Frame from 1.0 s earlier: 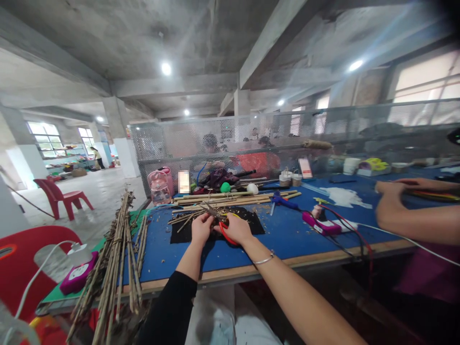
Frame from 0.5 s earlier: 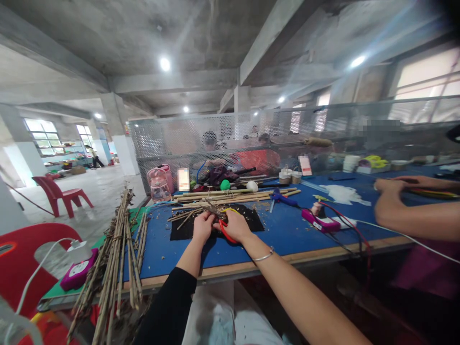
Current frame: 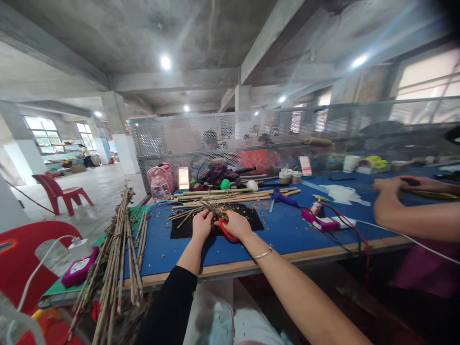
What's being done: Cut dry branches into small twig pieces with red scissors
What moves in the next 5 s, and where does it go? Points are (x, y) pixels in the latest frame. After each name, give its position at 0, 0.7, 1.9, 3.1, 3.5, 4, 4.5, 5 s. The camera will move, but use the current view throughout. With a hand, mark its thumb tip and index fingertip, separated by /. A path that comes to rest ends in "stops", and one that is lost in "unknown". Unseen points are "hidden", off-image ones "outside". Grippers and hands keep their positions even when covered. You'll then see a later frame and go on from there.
left hand: (213, 213)/(216, 211) (211, 213)/(209, 208) (213, 213)/(212, 208) (214, 213)/(217, 212) (213, 213)/(216, 213) (214, 213)/(218, 215) (212, 213)/(215, 216) (211, 214)/(213, 220)

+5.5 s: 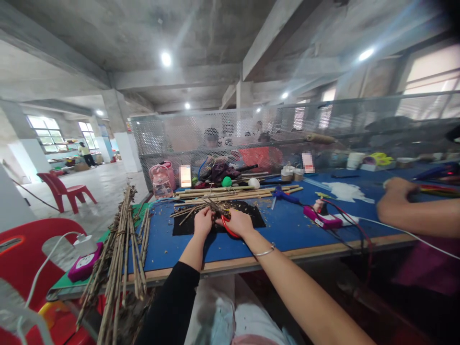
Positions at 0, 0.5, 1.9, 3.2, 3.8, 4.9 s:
red and yellow scissors: (224, 218) (222, 218) (222, 219) (236, 206) (235, 208) (240, 202)
left hand: (212, 210)/(215, 211) (216, 213)/(217, 212) (213, 213)/(211, 211) (205, 208)/(207, 210) (206, 204)/(207, 208) (203, 211)/(202, 212)
right hand: (217, 221)/(229, 217) (216, 223)/(228, 214) (216, 222)/(228, 217) (223, 201)/(230, 216) (240, 193)/(230, 219) (234, 201)/(240, 205)

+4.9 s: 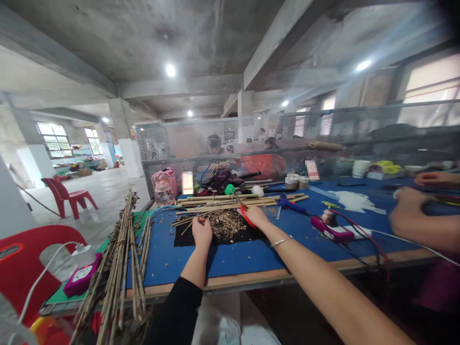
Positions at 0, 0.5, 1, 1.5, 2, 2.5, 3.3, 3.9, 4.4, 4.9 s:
red and yellow scissors: (244, 211) (235, 215) (236, 206) (243, 215) (237, 215) (237, 216) (236, 216) (234, 221) (230, 223) (231, 225)
thin dry branch: hidden hidden (200, 203) (225, 201) (207, 208) (213, 212) (217, 211) (216, 211) (220, 217) (220, 218)
left hand: (206, 221)/(205, 221) (205, 214)/(205, 218) (203, 204)/(207, 205) (226, 200)/(230, 199) (211, 211)/(211, 208) (218, 213)/(217, 214) (219, 215)/(219, 211) (218, 212)/(217, 209) (221, 217)/(225, 214) (223, 216)/(227, 217)
right hand: (237, 210)/(244, 215) (231, 213)/(239, 215) (231, 204)/(237, 208) (236, 211)/(241, 214) (232, 214)/(238, 217) (233, 215)/(239, 217) (232, 215)/(238, 216) (229, 220)/(234, 214) (226, 227)/(231, 215) (225, 225)/(232, 220)

